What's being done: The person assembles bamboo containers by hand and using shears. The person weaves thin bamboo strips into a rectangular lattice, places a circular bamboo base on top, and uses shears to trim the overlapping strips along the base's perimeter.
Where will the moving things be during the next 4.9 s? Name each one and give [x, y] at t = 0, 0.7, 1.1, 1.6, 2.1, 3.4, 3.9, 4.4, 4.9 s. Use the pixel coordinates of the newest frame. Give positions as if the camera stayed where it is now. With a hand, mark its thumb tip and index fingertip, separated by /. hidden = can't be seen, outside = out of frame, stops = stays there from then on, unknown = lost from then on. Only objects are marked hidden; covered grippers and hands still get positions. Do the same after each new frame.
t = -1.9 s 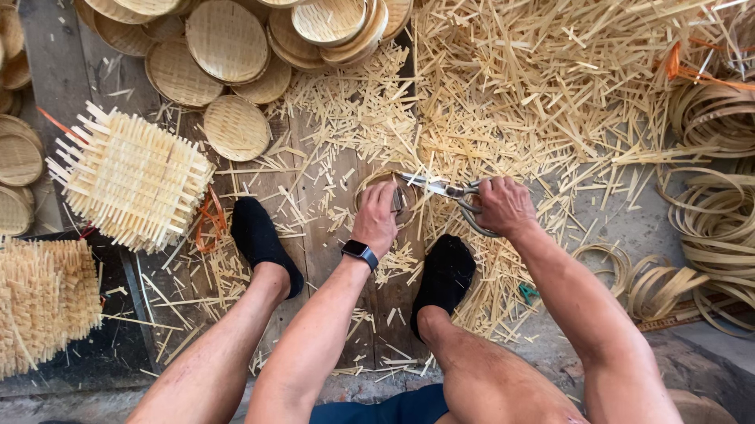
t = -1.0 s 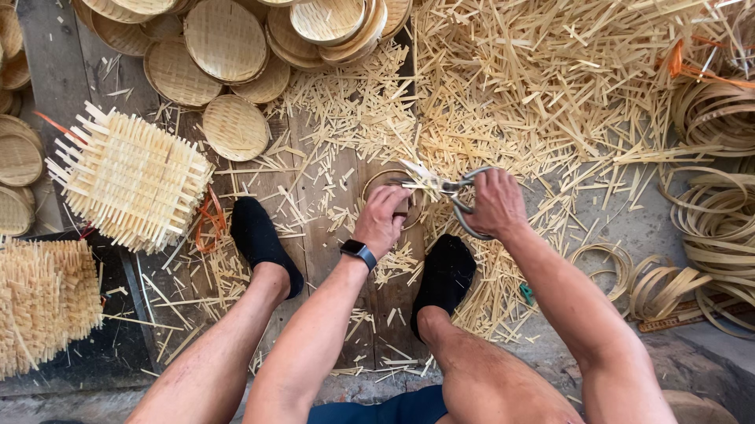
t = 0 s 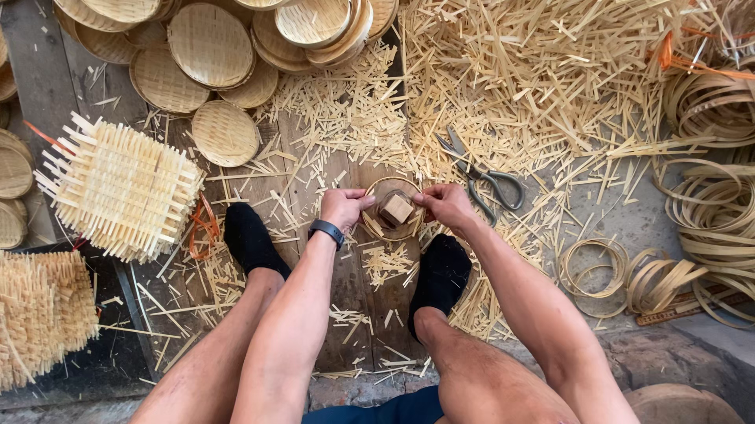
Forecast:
wooden disc mold with block handle: [394, 208] [386, 208] [385, 214] [395, 216] [407, 222] [368, 203] hidden hidden hidden
round woven bamboo tray: [393, 208] [386, 208] [375, 208] [371, 205] hidden hidden hidden hidden hidden
woven bamboo lattice mat: [119, 185] [119, 185] [119, 185] [119, 185] [119, 185] [72, 178] [373, 200] [373, 192] [373, 194]
left hand: [373, 201]/[366, 194] [371, 214]/[375, 217] [364, 207]/[357, 192] [349, 181]/[365, 187] outside [88, 185]/[102, 194] [382, 263]/[382, 242] [345, 199]/[336, 189] [325, 195]/[299, 181]
right hand: [415, 197]/[417, 202] [407, 215]/[414, 220] [428, 201]/[440, 196] [404, 214]/[402, 216] [421, 214]/[415, 219] [385, 215]/[388, 214] [403, 205]/[404, 193] [401, 195]/[407, 187] [538, 224]/[555, 219]

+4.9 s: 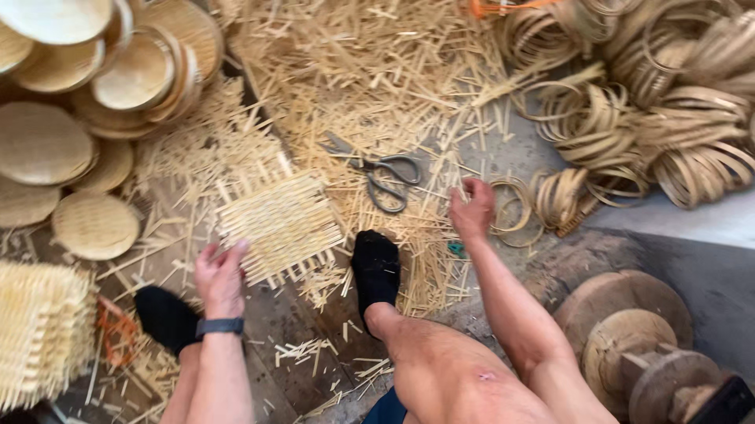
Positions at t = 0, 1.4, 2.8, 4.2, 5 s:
thin bamboo ring: hidden [461, 164] [210, 211] [303, 215] [304, 207]
thin bamboo ring: hidden [462, 208] hidden [485, 194] [485, 194]
left hand: [244, 244]/[216, 241] [188, 227]/[167, 223] [137, 220]/[184, 226] [273, 221]/[264, 216] [276, 216]/[267, 215]
right hand: [451, 191]/[463, 182] [468, 139]/[476, 139] [216, 210]/[217, 174] [325, 198]/[328, 190] [328, 191]/[330, 186]

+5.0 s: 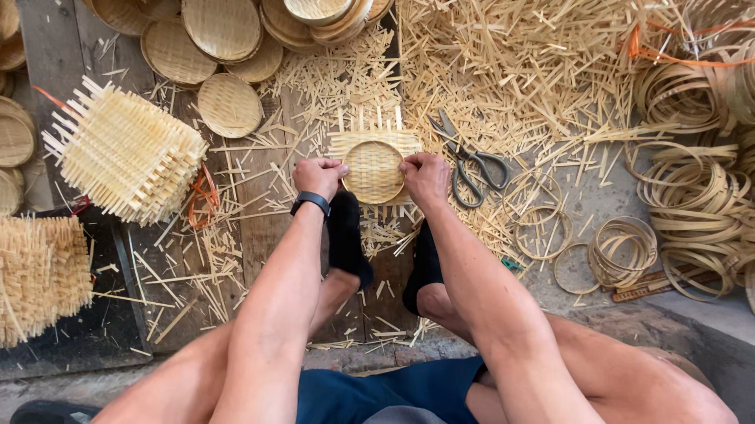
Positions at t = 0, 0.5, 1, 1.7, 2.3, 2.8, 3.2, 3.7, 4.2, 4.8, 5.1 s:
metal shears: [466, 159] [466, 159] [466, 159] [466, 159] [466, 159] [466, 159] [462, 158] [438, 186] [444, 171] [438, 164] [430, 162]
wooden disc mold with block handle: hidden hidden hidden hidden hidden [369, 181] [388, 174] [383, 168] stops
woven bamboo lattice mat: [374, 168] [374, 168] [370, 157] [371, 151] [371, 158] [378, 181] [399, 162] [388, 154] stops
left hand: [345, 170]/[337, 166] [344, 169]/[337, 168] [373, 141]/[371, 133] [375, 130]/[370, 135] [370, 128]/[366, 141] [384, 198]/[392, 192] [390, 198]/[397, 166] [398, 176]/[379, 156] [398, 179]/[383, 155] [386, 181]/[381, 155] [375, 181]/[390, 159]
right hand: [403, 165]/[406, 162] [399, 169]/[403, 166] [374, 191]/[365, 208] [374, 188]/[370, 207] [400, 139]/[407, 147] [485, 186]/[494, 177] [470, 194]/[479, 179] [434, 203]/[463, 192] [447, 184]/[470, 173] [456, 171]/[466, 166] [442, 177]/[461, 162]

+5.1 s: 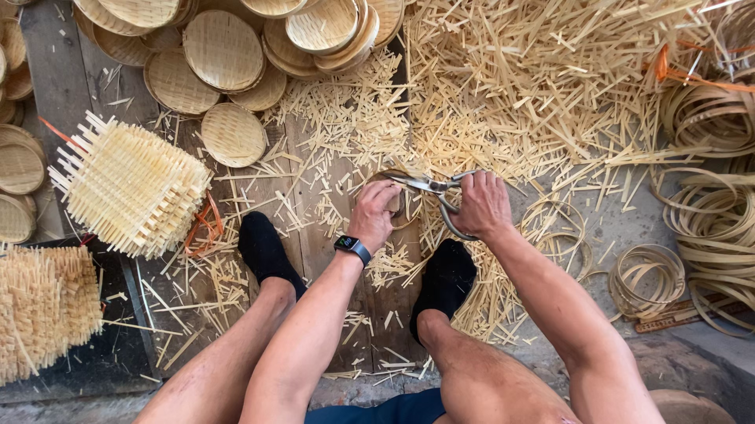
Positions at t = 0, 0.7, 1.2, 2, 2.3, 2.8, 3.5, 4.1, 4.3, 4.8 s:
metal shears: [440, 190] [452, 192] [446, 193] [455, 201] [440, 190] [446, 189] [475, 183] [490, 175] stops
wooden disc mold with block handle: [390, 198] [394, 200] [394, 201] [388, 199] [388, 197] [394, 202] [391, 205] [400, 214] stops
woven bamboo lattice mat: [390, 197] [394, 199] [392, 200] [387, 199] [387, 197] [393, 201] [390, 203] [399, 212] stops
thin bamboo ring: [390, 198] [394, 200] [392, 201] [387, 199] [387, 197] [393, 202] [390, 203] [399, 212] stops
left hand: [382, 210]/[397, 189] [381, 210]/[402, 184] [401, 214]/[390, 180] [406, 209]/[380, 185] [403, 206]/[383, 184] [400, 213]/[394, 185] [380, 215]/[396, 189] [382, 200]/[373, 196] [383, 198]/[374, 193] [379, 220]/[385, 223]
right hand: [453, 205]/[474, 188] [461, 205]/[484, 186] [460, 201]/[479, 189] [458, 215]/[477, 214] [451, 205]/[475, 189] [464, 200]/[481, 188] [488, 196]/[502, 201] [425, 199]/[427, 201] [423, 197]/[427, 199] [421, 220]/[427, 226]

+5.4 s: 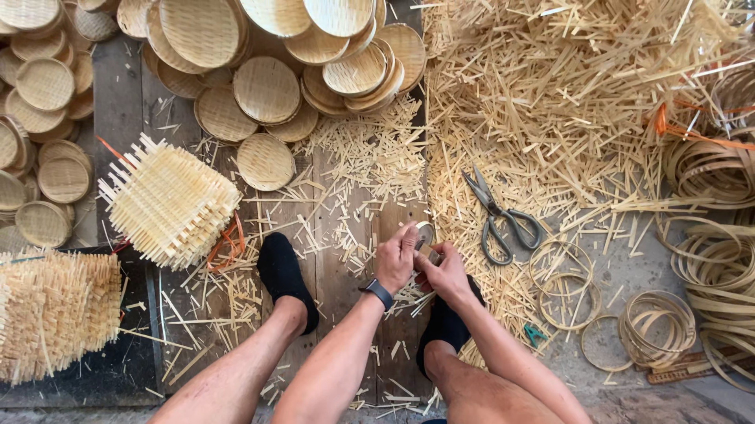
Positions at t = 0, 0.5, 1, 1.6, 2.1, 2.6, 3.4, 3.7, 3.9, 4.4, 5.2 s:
wooden disc mold with block handle: [425, 252] [444, 248] [408, 247] [390, 239] [386, 234] hidden hidden hidden hidden hidden hidden
woven bamboo lattice mat: [415, 245] [364, 145] hidden hidden hidden hidden hidden hidden hidden hidden hidden
woven bamboo lattice mat: [168, 199] [168, 199] [168, 199] [157, 195] [155, 138] [394, 234] [390, 229] stops
thin bamboo ring: [415, 245] [364, 145] hidden hidden hidden hidden hidden hidden hidden hidden hidden
thin bamboo ring: [560, 269] [560, 269] [560, 269] [560, 269] [560, 269] [560, 269] [560, 269] [565, 271] [551, 258] [411, 246] [410, 260]
left hand: [412, 229]/[414, 222] [331, 114]/[338, 120] [396, 229]/[404, 241] [204, 233]/[167, 211] [169, 168]/[177, 182] [376, 248]/[360, 230] [345, 230]/[327, 221] [338, 220]/[322, 211] [361, 209]/[347, 201] [383, 200]/[405, 215] [379, 215]/[376, 238]
right hand: [415, 253]/[429, 254] [458, 248]/[453, 249] [434, 244]/[413, 241] [407, 251]/[405, 257] [423, 235]/[427, 232] [420, 241]/[427, 234] [523, 253]/[539, 249] [574, 290]/[575, 297] [582, 263]/[583, 263] [429, 288]/[423, 276] [440, 219]/[436, 248]

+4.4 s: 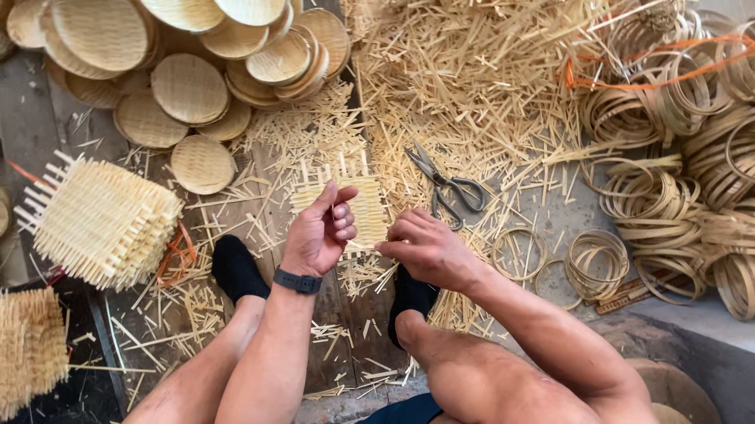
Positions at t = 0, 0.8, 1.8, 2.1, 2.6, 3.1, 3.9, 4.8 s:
thin bamboo ring: [363, 224] [365, 237] [347, 220] [349, 221] [347, 219] [351, 222] stops
left hand: [327, 183]/[352, 194] [326, 199]/[327, 223] [317, 220]/[310, 215] [320, 224]/[314, 218] [318, 223]/[312, 217] [322, 224]/[316, 223] [342, 194]/[339, 191] [345, 184]/[340, 195]
right hand: [387, 257]/[379, 246] [385, 191]/[387, 219] [371, 209]/[376, 203] [374, 214]/[377, 209] [371, 210]/[375, 205] [373, 210]/[378, 205] [348, 245]/[346, 262] [368, 194]/[375, 203]

